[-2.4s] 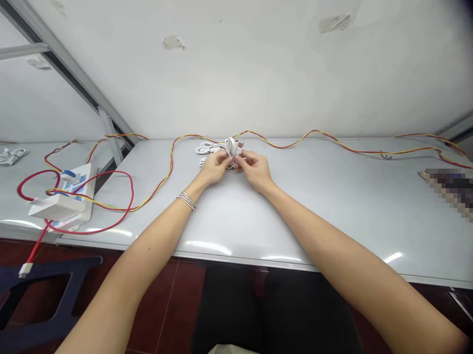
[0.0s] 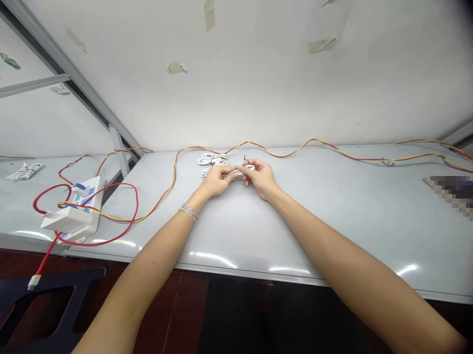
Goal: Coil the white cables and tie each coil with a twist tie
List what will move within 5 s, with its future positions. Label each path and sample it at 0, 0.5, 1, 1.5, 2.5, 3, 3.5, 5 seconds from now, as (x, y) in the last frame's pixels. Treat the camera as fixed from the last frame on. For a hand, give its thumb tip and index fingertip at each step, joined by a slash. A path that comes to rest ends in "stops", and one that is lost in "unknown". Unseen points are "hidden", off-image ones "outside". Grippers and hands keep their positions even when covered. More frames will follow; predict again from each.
white cable coil: (238, 171) (238, 173) (233, 166) (228, 160) (229, 161) (231, 162) (224, 160) (226, 166)
black twist tie: (245, 159) (245, 159) (238, 163) (239, 162) (239, 163) (239, 165) (235, 168) (239, 169)
left hand: (239, 174)/(244, 173) (237, 177)/(237, 183) unknown
right hand: (235, 166)/(244, 167) (234, 170)/(242, 166) (232, 168)/(237, 170) (234, 164)/(238, 170) (239, 162)/(242, 168) (236, 163)/(237, 170) (233, 169)/(235, 176) (235, 168)/(237, 176)

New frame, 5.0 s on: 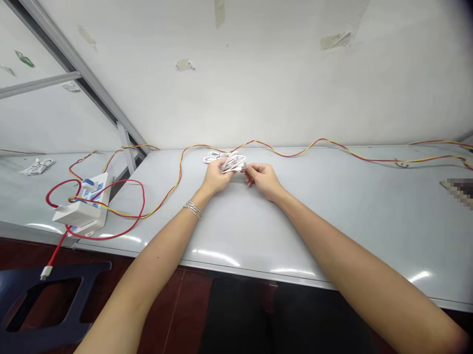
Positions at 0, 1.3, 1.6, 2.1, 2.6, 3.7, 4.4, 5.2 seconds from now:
white cable coil: (232, 164) (231, 160) (226, 159) (222, 156) hidden (239, 166) (242, 184) (238, 175)
left hand: (235, 170)/(238, 169) (244, 163)/(237, 166) (238, 162)/(236, 163) (237, 159)/(231, 163) unknown
right hand: (241, 166)/(242, 175) (240, 170)/(246, 178) (237, 167)/(245, 177) (240, 170)/(243, 174) (236, 174)/(236, 173) (238, 175)/(241, 174) (240, 178)/(243, 172) (238, 174)/(238, 167)

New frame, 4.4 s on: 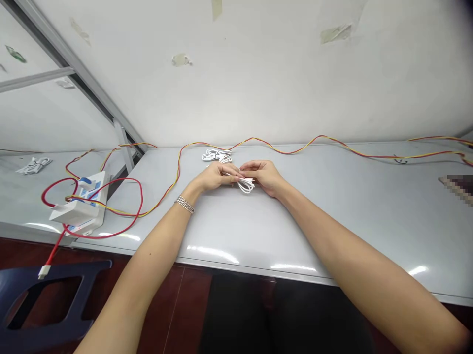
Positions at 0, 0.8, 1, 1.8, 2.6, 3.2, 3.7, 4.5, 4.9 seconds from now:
white cable coil: (241, 181) (237, 173) (238, 175) (234, 171) (229, 172) (234, 166) (232, 167) (243, 170) (244, 167)
black twist tie: hidden hidden hidden hidden (235, 171) (232, 166) (232, 164) (241, 165) (244, 164)
left hand: (243, 180)/(243, 179) (243, 172)/(235, 167) (243, 173)/(235, 170) (237, 167)/(233, 168) (232, 168)/(232, 168) (233, 164)/(230, 165) (234, 160)/(230, 162) (241, 165)/(239, 166) (242, 165)/(239, 156)
right hand: (238, 175)/(242, 170) (236, 171)/(237, 165) (237, 172)/(235, 168) (233, 177)/(229, 165) (241, 172)/(230, 162) (234, 171)/(233, 157) (233, 171)/(236, 153) (241, 162)/(241, 175) (242, 168)/(243, 171)

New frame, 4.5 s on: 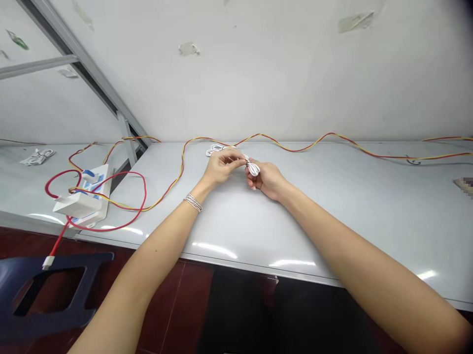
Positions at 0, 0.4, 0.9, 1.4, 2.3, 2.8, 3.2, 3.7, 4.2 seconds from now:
white cable coil: (251, 166) (252, 163) (243, 165) (246, 164) (256, 154) stops
white cable coil: hidden hidden hidden (222, 158) (236, 155) (242, 155) (247, 156) (247, 156) (247, 163)
black twist tie: (248, 161) (250, 160) (242, 165) (246, 164) (252, 158) (255, 154) (255, 154) hidden hidden
black twist tie: hidden hidden hidden hidden (236, 155) (243, 159) (247, 161) (247, 160) (243, 162)
left hand: (248, 161)/(246, 162) (248, 162)/(245, 152) (241, 156)/(235, 150) (230, 160)/(231, 153) (240, 158)/(236, 147) (244, 166)/(239, 153) (246, 166)/(241, 164) (246, 161)/(242, 165) (245, 163)/(244, 166)
right hand: (247, 159)/(247, 171) (248, 165)/(250, 168) (250, 156)/(244, 164) (255, 168)/(253, 162) (245, 163)/(246, 161) (240, 170)/(241, 170) (239, 170)/(253, 170) (245, 169)/(250, 164) (249, 158)/(250, 158)

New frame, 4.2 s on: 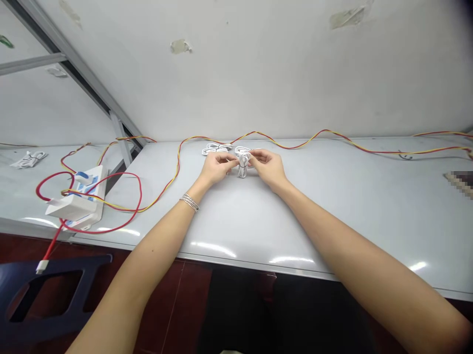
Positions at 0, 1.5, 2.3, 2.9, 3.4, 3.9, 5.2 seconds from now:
white cable coil: (242, 161) (252, 147) (239, 156) (238, 157) (240, 160) stops
left hand: (241, 162)/(240, 164) (224, 151)/(224, 155) (243, 160)/(240, 166) (240, 160)/(237, 150) (241, 153)/(235, 154) (239, 158)/(231, 153) (240, 160)/(237, 152)
right hand: (244, 156)/(245, 156) (249, 158)/(252, 159) (239, 165)/(238, 165) (242, 164)/(245, 165) (245, 162)/(248, 161) (245, 159)/(251, 152) (244, 162)/(243, 157)

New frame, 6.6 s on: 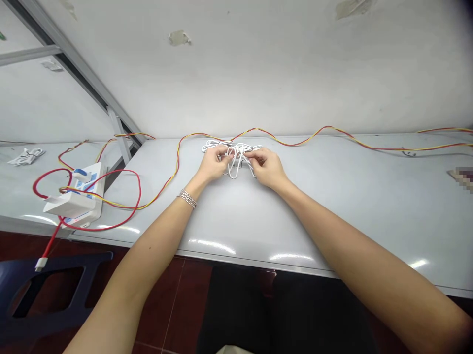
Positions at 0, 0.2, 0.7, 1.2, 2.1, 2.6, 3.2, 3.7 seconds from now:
left hand: (234, 156)/(237, 159) (233, 157)/(237, 159) (238, 155)/(239, 154) (245, 159)/(241, 154) (245, 159)/(239, 157) (245, 159)/(240, 157) (246, 158)/(244, 159) (242, 157)/(240, 152)
right hand: (251, 160)/(241, 158) (251, 161)/(240, 159) (249, 158)/(242, 155) (242, 163)/(243, 159) (241, 164)/(242, 159) (243, 165)/(242, 160) (248, 164)/(243, 154) (244, 158)/(241, 155)

